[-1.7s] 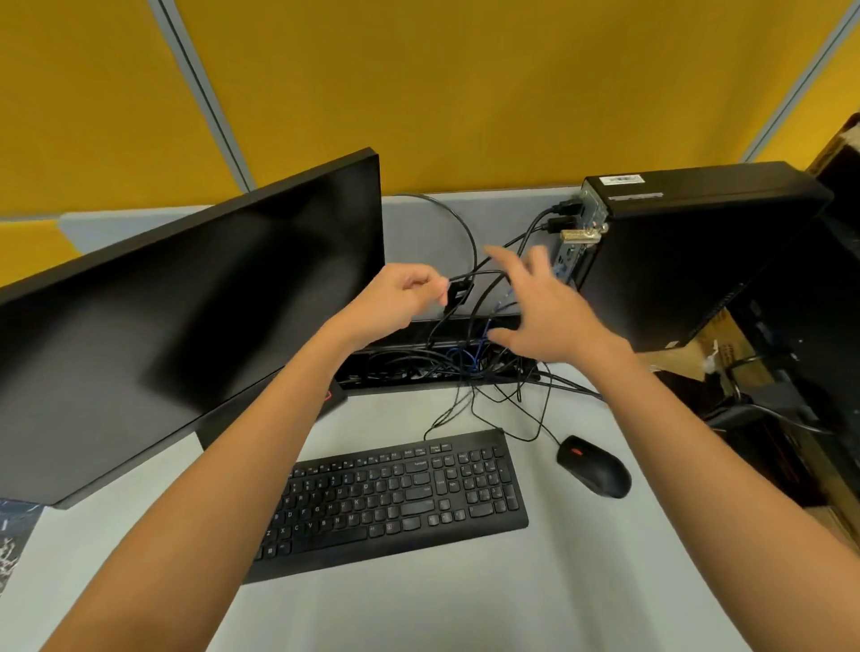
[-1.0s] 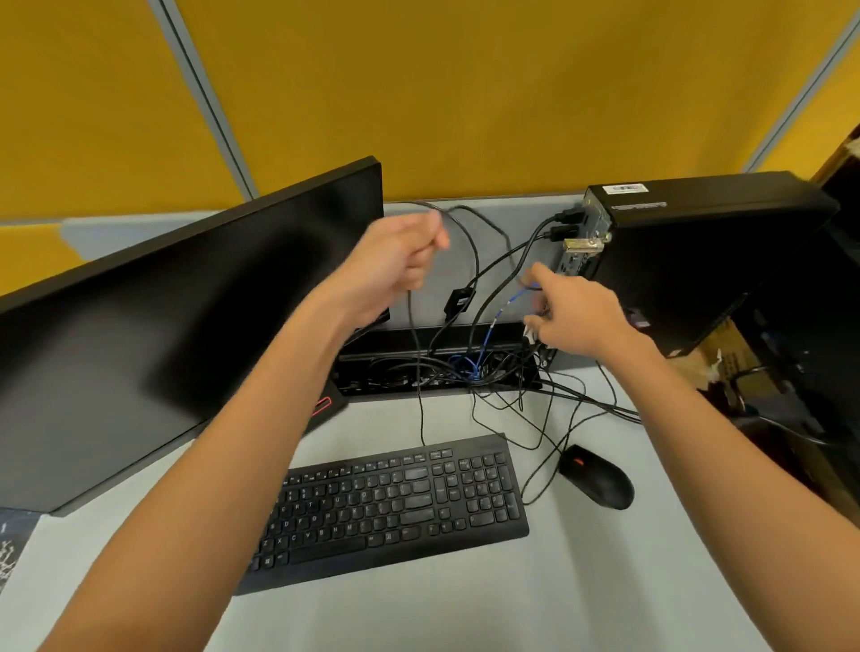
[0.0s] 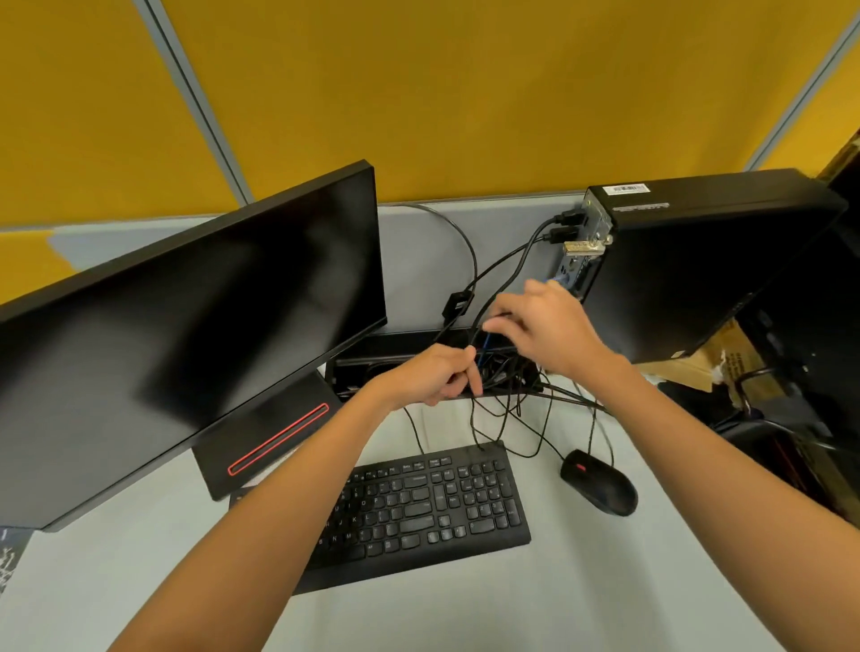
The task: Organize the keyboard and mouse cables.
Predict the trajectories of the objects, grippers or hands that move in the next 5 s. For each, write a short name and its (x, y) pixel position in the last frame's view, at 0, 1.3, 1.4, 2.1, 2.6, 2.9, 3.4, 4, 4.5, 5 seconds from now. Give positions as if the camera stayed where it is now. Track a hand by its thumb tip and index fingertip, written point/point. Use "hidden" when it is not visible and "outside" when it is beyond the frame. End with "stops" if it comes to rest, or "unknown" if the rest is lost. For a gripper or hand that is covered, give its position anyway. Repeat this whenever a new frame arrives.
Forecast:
black keyboard cable: (474, 350) (448, 348) (452, 351) (445, 350) (436, 320) (466, 364) (426, 321) (459, 341) (383, 278) (368, 290)
left hand: (475, 346)/(481, 390) (431, 338)/(435, 364) (435, 351)/(429, 363) (459, 322)/(492, 352) (463, 333)/(441, 284) (483, 329)/(500, 399) (430, 263)/(462, 258) (471, 306)/(518, 358) (342, 248)/(387, 246) (332, 276)/(344, 297)
right hand: (485, 322)/(495, 322) (515, 357)/(535, 362) (526, 358)/(541, 364) (466, 307)/(465, 335) (455, 397)/(467, 415) (498, 326)/(503, 341) (472, 355)/(475, 374) (491, 300)/(497, 309) (536, 331)/(541, 356) (619, 329)/(623, 349)

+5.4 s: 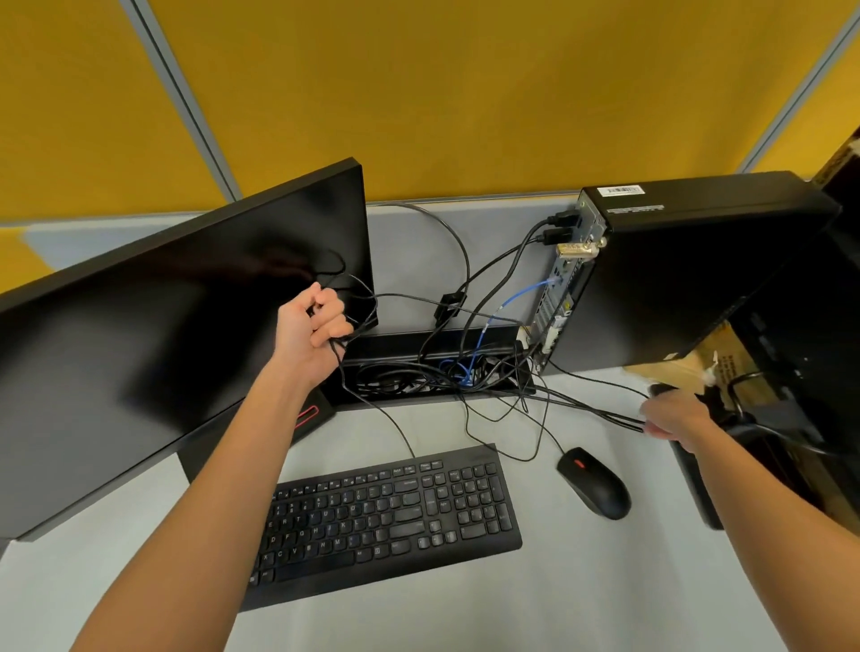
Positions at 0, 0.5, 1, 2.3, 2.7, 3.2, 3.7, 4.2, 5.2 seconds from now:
black keyboard cable: (356, 302) (467, 292) (409, 344) (441, 301) (429, 364) (455, 376) (459, 372) (466, 364) (475, 371)
left hand: (324, 287)/(322, 304) (499, 323)/(502, 312) (419, 352)/(424, 369) (466, 299)/(471, 342) (441, 331)/(415, 374) (471, 332)/(436, 379) (482, 382)/(436, 389) (447, 345)/(456, 361) (449, 342)/(461, 349)
right hand: (645, 415)/(652, 423) (481, 339)/(485, 345) (528, 340)/(519, 349) (489, 267)/(486, 277) (518, 331)/(525, 350) (455, 387)/(454, 377) (462, 375)/(458, 379) (501, 347)/(480, 336) (487, 334)/(471, 338)

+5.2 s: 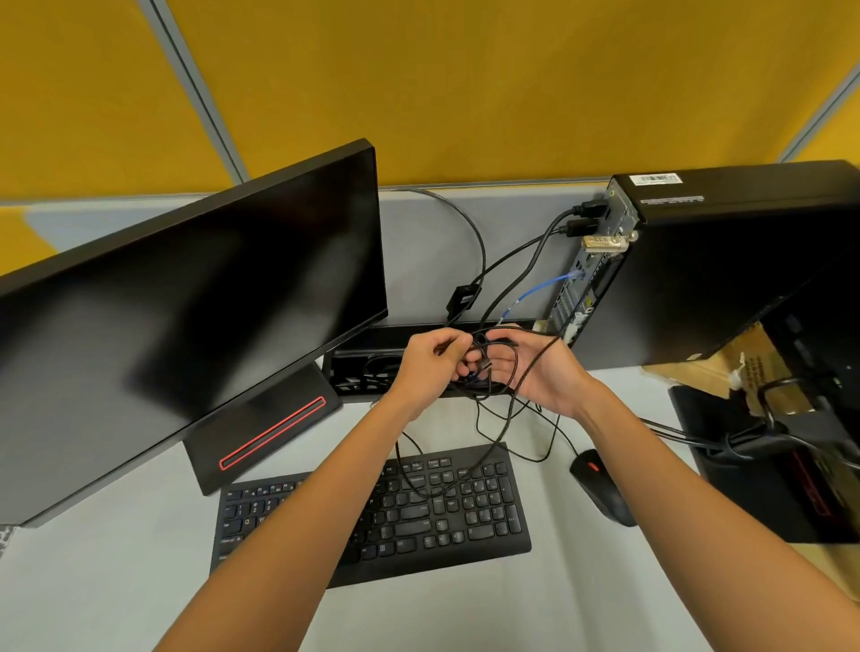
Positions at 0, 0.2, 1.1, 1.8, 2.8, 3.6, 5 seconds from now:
black keyboard cable: (489, 370) (484, 366) (451, 337) (448, 366) (446, 391) (452, 376) (441, 371)
left hand: (463, 339)/(474, 347) (459, 333)/(464, 357) (424, 349)/(414, 361) (340, 381)/(352, 371) (387, 352)/(398, 326) (408, 348)/(414, 348) (405, 380)/(410, 361)
right hand: (503, 332)/(486, 335) (497, 336)/(480, 338) (564, 296)/(553, 293) (696, 246)/(674, 261) (533, 325)/(512, 315) (544, 281)/(549, 279) (558, 276)/(544, 274)

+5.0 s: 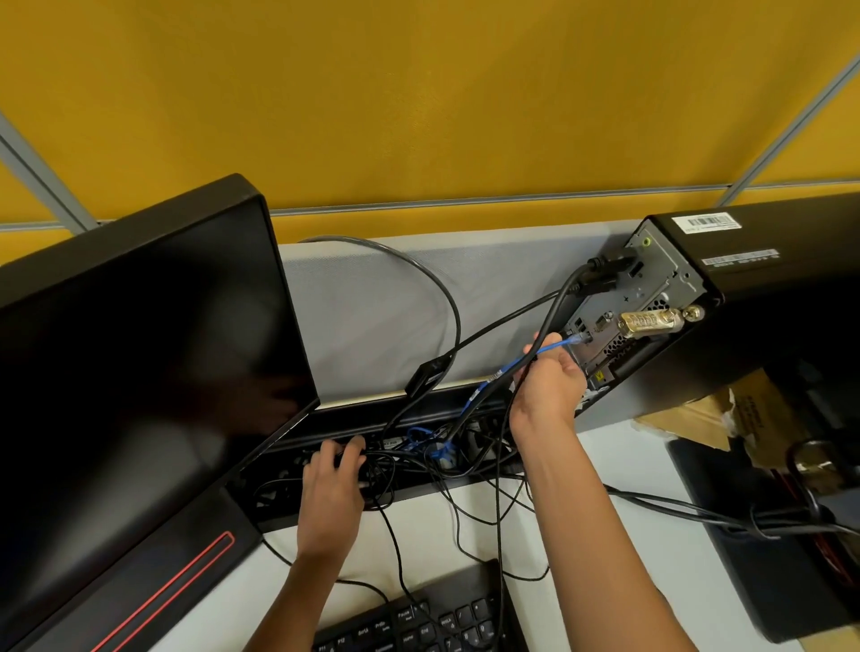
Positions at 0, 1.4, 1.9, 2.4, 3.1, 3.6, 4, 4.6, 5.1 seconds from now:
black keyboard cable: (403, 470) (387, 494) (347, 481) (343, 494) (347, 493) (343, 499) (336, 490) stops
left hand: (352, 473)/(356, 446) (348, 450)/(356, 449) (310, 476)/(332, 434) (320, 485)/(350, 465) (332, 472)/(350, 467) (341, 473)/(345, 478) (327, 478)/(343, 486) (317, 481)/(332, 472) (313, 477)/(326, 468)
right hand: (551, 334)/(535, 334) (443, 488)/(464, 470) (369, 477)/(368, 425) (364, 490)/(331, 432) (359, 477)/(355, 462) (338, 549)/(338, 491) (368, 480)/(345, 476) (361, 475)/(350, 466) (380, 473)/(362, 462)

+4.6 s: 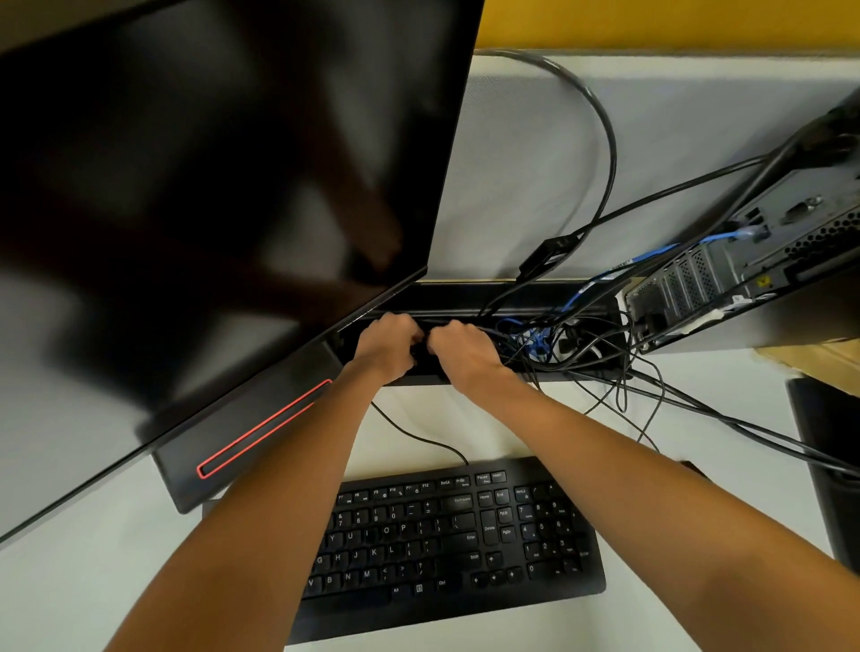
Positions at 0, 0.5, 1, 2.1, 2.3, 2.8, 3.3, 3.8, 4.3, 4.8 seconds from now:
black keyboard cable: (422, 355) (430, 356) (426, 351) (424, 350) (422, 352) (443, 487) stops
black mouse cable: (629, 406) (629, 406) (629, 406) (629, 406) (629, 406) (567, 416) (613, 387) (639, 381) (693, 285) (734, 204)
black mouse with red wheel: (693, 469) (693, 469) (693, 469) (693, 469) (693, 469) (693, 469) (626, 427) (689, 476) (654, 467) (732, 530)
left hand: (406, 353)/(419, 347) (403, 348)/(415, 342) (404, 338)/(414, 331) (405, 330)/(405, 324) (399, 336)/(402, 331) (515, 406)/(531, 394) (597, 404)/(572, 411) (706, 357)/(680, 415) (694, 383)/(700, 288) outside
right hand: (449, 354)/(437, 344) (470, 354)/(451, 342) (446, 354)/(441, 320) (450, 334)/(438, 328) (434, 347)/(426, 320) (616, 447)/(614, 421) (717, 435)/(720, 457) (660, 418)/(694, 335) (754, 319)/(723, 351) (665, 382)/(674, 378)

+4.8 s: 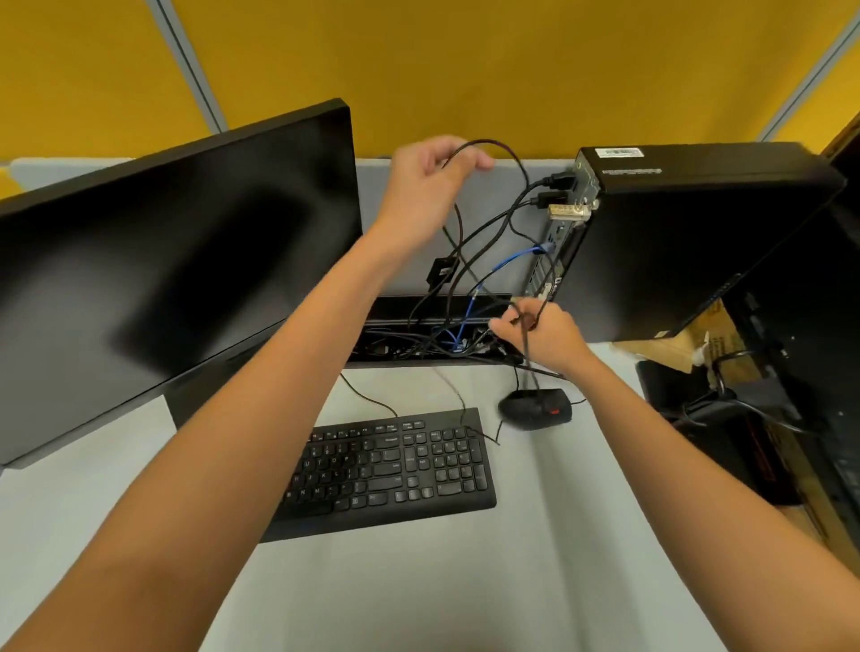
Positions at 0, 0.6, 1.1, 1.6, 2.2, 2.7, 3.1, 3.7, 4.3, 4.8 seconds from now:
black mouse cable: (504, 222) (491, 259) (444, 293) (455, 279) (459, 268) (466, 285) (434, 226) (426, 277) (463, 256) (414, 328)
black mouse with red wheel: (535, 407) (504, 426) (504, 426) (504, 426) (504, 426) (504, 426) (504, 426) (502, 428) (527, 446) (527, 446)
left hand: (464, 157)/(483, 170) (483, 228)/(475, 261) (372, 308)/(369, 331) (392, 290)/(393, 305) (436, 281)/(456, 282) (347, 290)/(389, 280) (335, 193)/(336, 100) (391, 257)/(418, 226) (441, 243)/(448, 232) (410, 264)/(382, 293)
right hand: (490, 321)/(505, 326) (471, 279)/(513, 235) (536, 301)/(526, 307) (529, 275)/(517, 285) (462, 284)/(462, 289) (592, 309)/(575, 318) (520, 313)/(528, 318) (488, 426)/(481, 407) (481, 251)/(472, 272) (502, 324)/(501, 258)

